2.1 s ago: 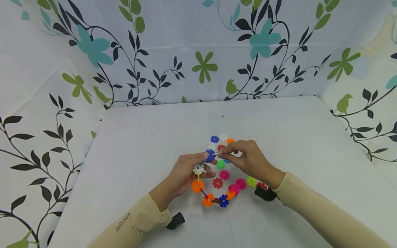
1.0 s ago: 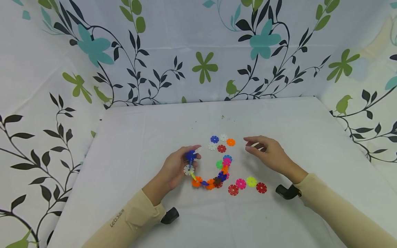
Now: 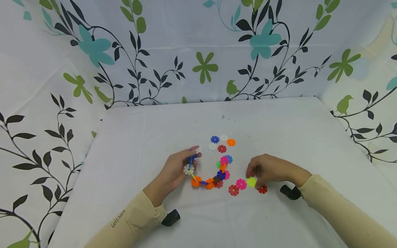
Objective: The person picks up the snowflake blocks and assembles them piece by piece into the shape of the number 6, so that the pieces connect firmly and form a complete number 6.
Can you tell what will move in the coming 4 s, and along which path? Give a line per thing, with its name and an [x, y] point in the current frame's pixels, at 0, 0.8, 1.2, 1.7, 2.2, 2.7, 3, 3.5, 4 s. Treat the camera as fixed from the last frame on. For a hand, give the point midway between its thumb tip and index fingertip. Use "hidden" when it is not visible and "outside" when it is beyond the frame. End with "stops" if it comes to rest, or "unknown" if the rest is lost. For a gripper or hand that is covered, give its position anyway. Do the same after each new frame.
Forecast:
multicolored snowflake block assembly: [206, 175] [210, 173] [212, 173] [214, 173] [213, 173] [213, 173] [213, 173] [211, 174] [208, 175]
white snowflake block: [198, 150] [205, 153] [207, 153] [209, 152] [208, 153] [208, 152] [207, 152] [206, 154] [195, 155]
yellow snowflake block: [251, 182] [251, 182] [246, 171] [224, 147] [216, 147] [215, 147] [214, 149] [214, 151] [200, 148]
left hand: [194, 149] [200, 152] [203, 154] [205, 152] [204, 153] [205, 152] [205, 151] [202, 149] [193, 151]
right hand: [248, 182] [247, 181] [244, 172] [223, 148] [215, 148] [214, 147] [214, 150] [215, 147] [235, 153]

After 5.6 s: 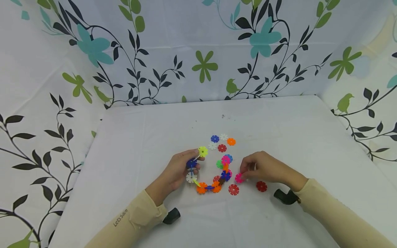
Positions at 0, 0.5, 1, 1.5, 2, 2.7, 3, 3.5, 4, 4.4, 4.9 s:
pink snowflake block: [239, 178] [219, 154] [215, 150] [213, 150] [213, 151] [214, 153] [215, 155] [209, 154] [208, 155] stops
red snowflake block: [262, 186] [262, 186] [262, 186] [262, 186] [262, 186] [262, 186] [262, 186] [262, 186] [262, 186] [261, 186] [246, 183]
right hand: [237, 177] [219, 155] [214, 152] [212, 153] [212, 153] [212, 155] [214, 157] [239, 154] [255, 183] [258, 185] [244, 180]

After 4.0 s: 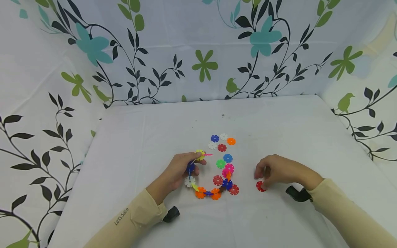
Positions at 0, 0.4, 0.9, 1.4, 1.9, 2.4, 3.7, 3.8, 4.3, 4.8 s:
yellow snowflake block: [200, 154] [198, 156] [198, 153] [199, 153] [199, 155] [200, 155] [197, 153] [197, 153] [197, 155] [192, 162]
red snowflake block: [261, 186] [261, 186] [246, 183] [222, 157] [218, 155] [218, 156] [213, 155] [213, 155] [213, 156] [208, 154]
right hand: [255, 182] [258, 185] [244, 180] [222, 156] [219, 155] [218, 156] [213, 156] [213, 157] [216, 153] [232, 143]

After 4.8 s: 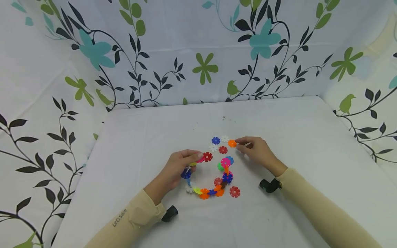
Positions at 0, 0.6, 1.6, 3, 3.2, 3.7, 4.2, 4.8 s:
light blue snowflake block: [230, 160] [229, 159] [219, 150] [214, 155] [213, 156] [213, 157] stops
right hand: [233, 144] [225, 160] [219, 150] [214, 157] [213, 159] [213, 161] [218, 158] [219, 170]

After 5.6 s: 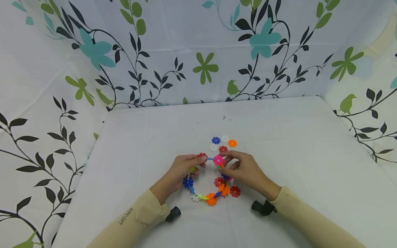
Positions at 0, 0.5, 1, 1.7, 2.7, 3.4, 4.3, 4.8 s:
multicolored snowflake block assembly: [207, 180] [209, 180] [208, 181] [210, 178] [195, 170] [189, 175] stops
yellow snowflake block: [193, 170] hidden hidden [193, 165] [173, 163] [171, 168] [174, 170] [175, 169]
pink snowflake block: hidden hidden hidden [199, 163] [178, 159] [176, 163] [180, 164] [180, 163]
red snowflake block: [202, 157] [204, 158] [203, 159] [204, 158] [183, 153] [181, 158] [185, 158] [186, 158]
light blue snowflake block: [210, 158] [212, 159] [212, 161] [213, 158] [192, 153] [188, 157] [193, 158] [193, 158]
left hand: [204, 159] [208, 162] [207, 164] [197, 167] [178, 162] [174, 169] stops
right hand: [215, 163] [216, 163] [214, 164] [216, 161] [240, 136] [231, 141] [231, 144] [230, 139]

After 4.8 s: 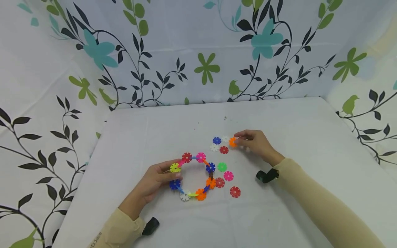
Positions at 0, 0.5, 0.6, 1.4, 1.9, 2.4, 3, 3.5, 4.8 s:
yellow snowflake block: [176, 168] [177, 166] [178, 165] [180, 166] [182, 164] [182, 165] stops
pink snowflake block: [181, 163] [184, 161] [185, 161] [187, 162] [188, 161] [189, 161] [190, 162] stops
red snowflake block: [187, 158] [190, 156] [192, 156] [193, 158] [195, 157] [195, 159] [196, 159] [196, 159] [197, 163]
light blue snowflake block: [194, 158] [197, 157] [199, 157] [200, 158] [202, 159] [202, 160] [203, 160] [203, 161] [204, 166]
orange snowflake block: [233, 142] [215, 140] [212, 140] [189, 147] [187, 149] [183, 157] [182, 157] [182, 159] [185, 162]
right hand: [231, 139] [214, 139] [211, 139] [188, 145] [186, 146] [182, 154] [182, 153] [179, 155] [183, 158]

